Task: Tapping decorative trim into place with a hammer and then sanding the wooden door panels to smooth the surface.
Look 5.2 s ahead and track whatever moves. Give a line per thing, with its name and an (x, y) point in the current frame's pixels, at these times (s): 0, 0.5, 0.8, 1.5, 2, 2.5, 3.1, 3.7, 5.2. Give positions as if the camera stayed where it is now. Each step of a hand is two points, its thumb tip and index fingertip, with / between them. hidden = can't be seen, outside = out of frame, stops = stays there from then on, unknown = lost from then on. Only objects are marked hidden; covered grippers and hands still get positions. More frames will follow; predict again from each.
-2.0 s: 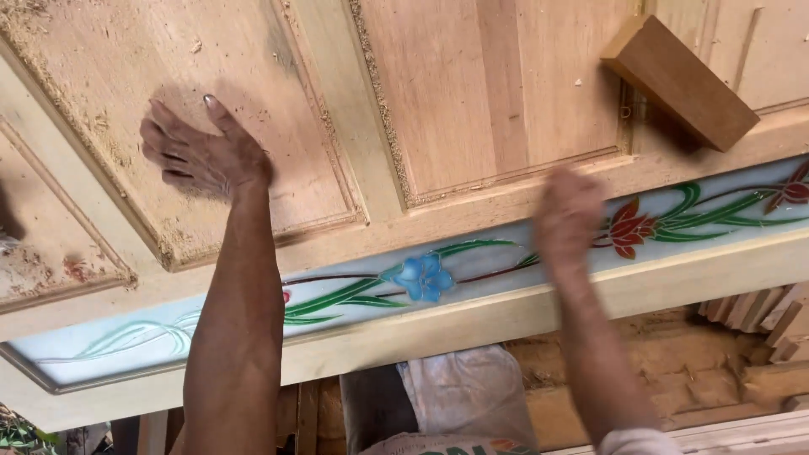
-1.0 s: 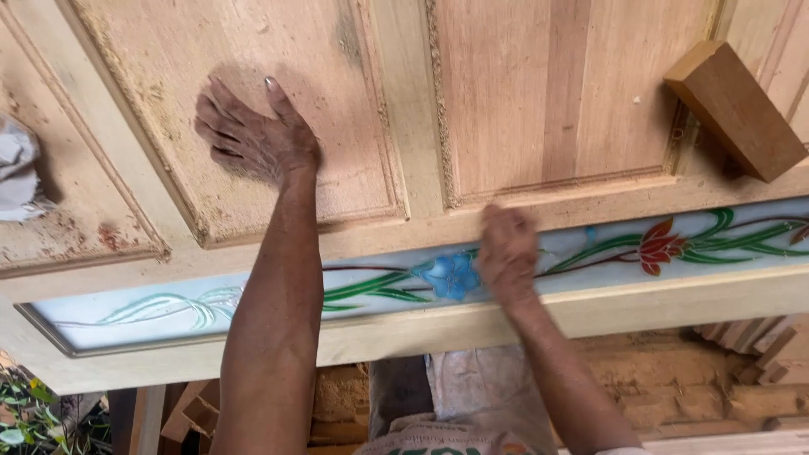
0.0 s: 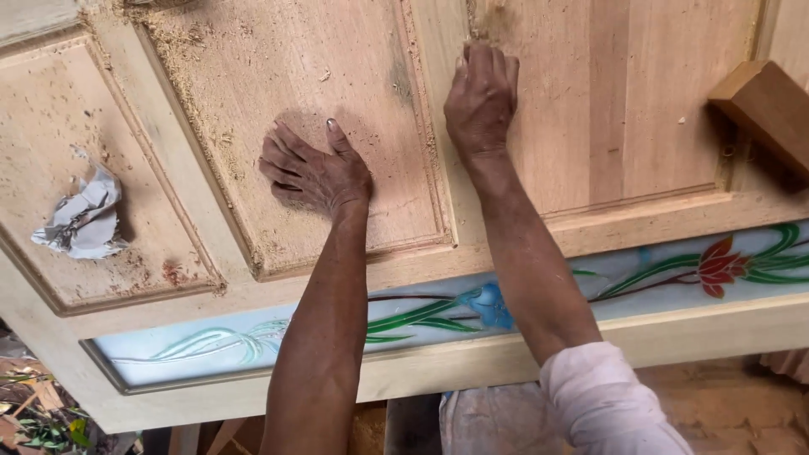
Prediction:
brown wooden block: (771, 116) (771, 116) (771, 116) (771, 116) (752, 117) (480, 126) (435, 119) (432, 115) (436, 125)
left hand: (330, 121)/(274, 124) (329, 127)/(271, 130) (331, 126)/(272, 132) (510, 135)/(469, 114) (722, 161)/(713, 114) (508, 179)/(456, 182) (475, 164)/(427, 177) (470, 154)/(423, 170) (476, 157)/(426, 171)
right hand: (461, 71)/(460, 64) (458, 30)/(454, 12) (465, 94)/(465, 79) (746, 233)/(746, 222) (747, 230)/(724, 207) (759, 141)/(736, 127) outside outside outside

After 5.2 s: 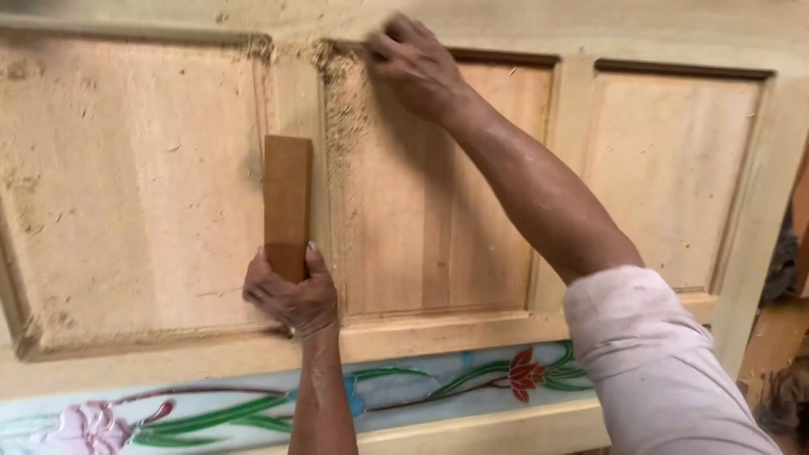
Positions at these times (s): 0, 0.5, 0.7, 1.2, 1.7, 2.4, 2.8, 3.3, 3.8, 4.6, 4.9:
brown wooden block: (287, 206) (292, 205) (295, 207) (301, 218) stops
thin wooden trim strip: (597, 258) (597, 258) (597, 258) (597, 258) (597, 258) (554, 204) (525, 167) stops
left hand: (310, 245)/(259, 251) (321, 249)/(275, 254) (331, 257)/(279, 259) (331, 268)/(288, 276) (566, 316)/(565, 291) (533, 212)/(544, 194) (524, 187)/(503, 189) stops
right hand: (378, 55)/(381, 59) (599, 139)/(602, 147) (614, 292)/(608, 287) (642, 329)/(644, 323) (643, 297)/(649, 295) (657, 301)/(660, 292) (711, 304)/(711, 301) (588, 323)/(586, 327) (568, 321)/(571, 305) (585, 278)/(581, 269) (582, 120)/(575, 119)

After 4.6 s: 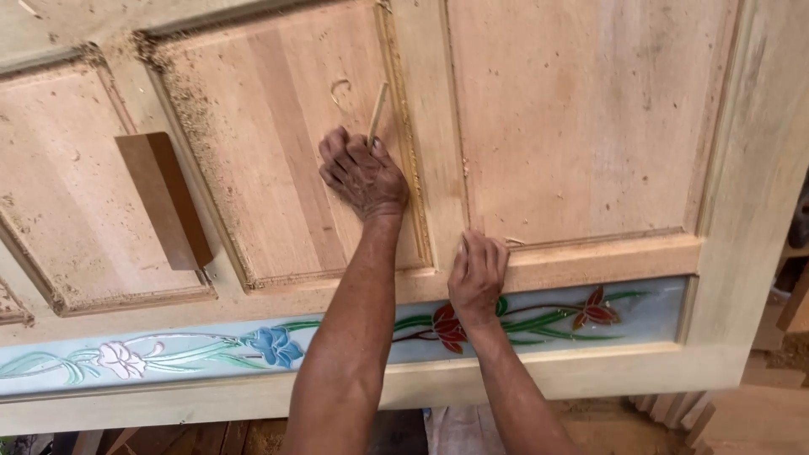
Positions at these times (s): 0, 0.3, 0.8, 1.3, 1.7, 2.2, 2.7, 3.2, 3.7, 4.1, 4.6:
right hand: (460, 236)/(460, 225) (438, 44)/(434, 45) (432, 19)/(432, 15) outside outside outside (704, 176)/(701, 173) (691, 224)/(692, 214) (567, 263)/(577, 247) (668, 244)/(670, 234) (483, 278)/(478, 268)

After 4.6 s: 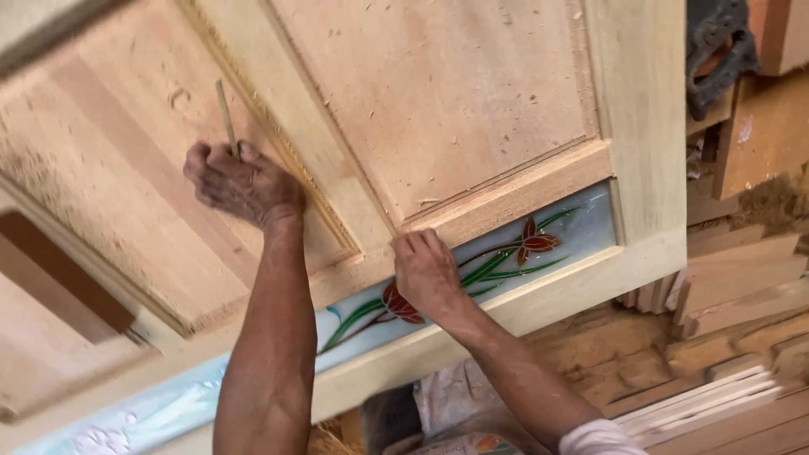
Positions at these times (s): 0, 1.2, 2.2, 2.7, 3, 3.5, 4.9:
small folded sandpaper: hidden (423, 223) (463, 201) (536, 169) (518, 176) (580, 148) (585, 142)
right hand: (408, 251)/(403, 241) (408, 225)/(421, 218) (455, 204)/(467, 195) (516, 177)/(527, 168) (509, 180)/(522, 170) (561, 154)/(567, 146) (573, 151)/(578, 139)

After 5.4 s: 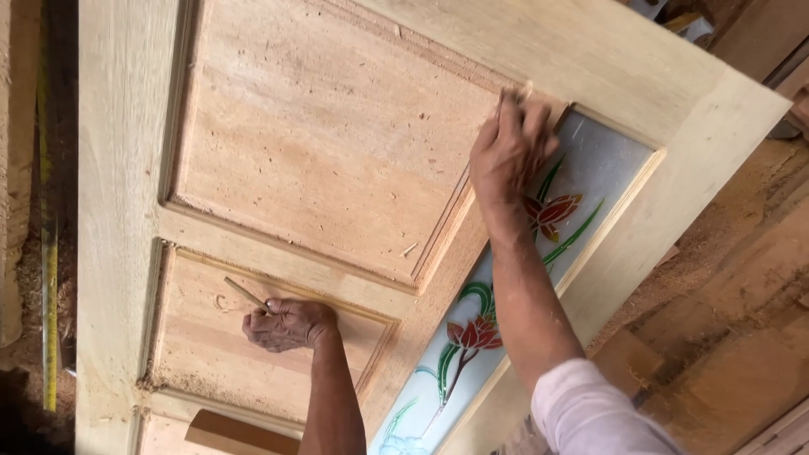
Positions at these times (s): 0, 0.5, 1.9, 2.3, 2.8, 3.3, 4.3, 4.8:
small folded sandpaper: (509, 96) (479, 150) hidden hidden hidden (505, 109) (481, 50) (506, 85)
right hand: (496, 117)/(500, 100) (468, 164)/(469, 156) (450, 203)/(452, 205) (455, 197)/(457, 202) (474, 170)/(474, 190) (501, 134)/(497, 121) (486, 77)/(481, 65) (510, 103)/(502, 93)

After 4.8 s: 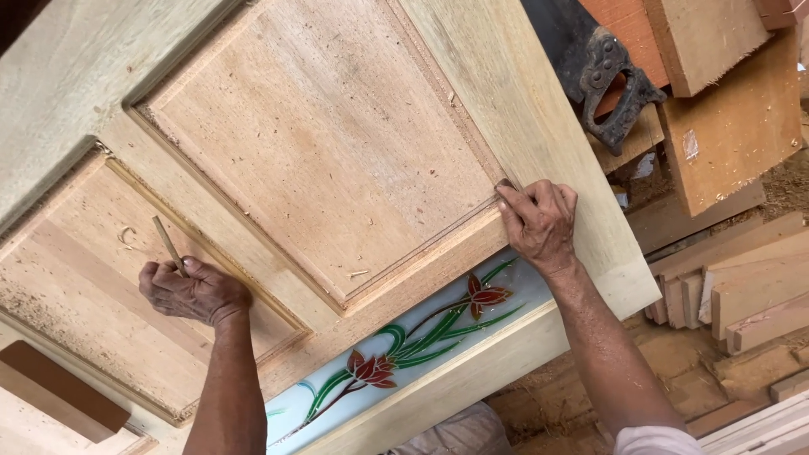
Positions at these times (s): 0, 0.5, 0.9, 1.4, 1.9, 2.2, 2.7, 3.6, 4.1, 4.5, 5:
small folded sandpaper: (504, 187) (488, 164) (469, 140) (470, 137) (469, 138) (428, 74) (419, 68) outside outside (425, 73) (498, 178)
right hand: (500, 202)/(498, 191) (484, 179)/(480, 169) (470, 156)/(465, 145) (467, 148)/(462, 135) (467, 144)/(462, 140) (433, 94)/(427, 89) (423, 82)/(417, 77) outside outside unknown

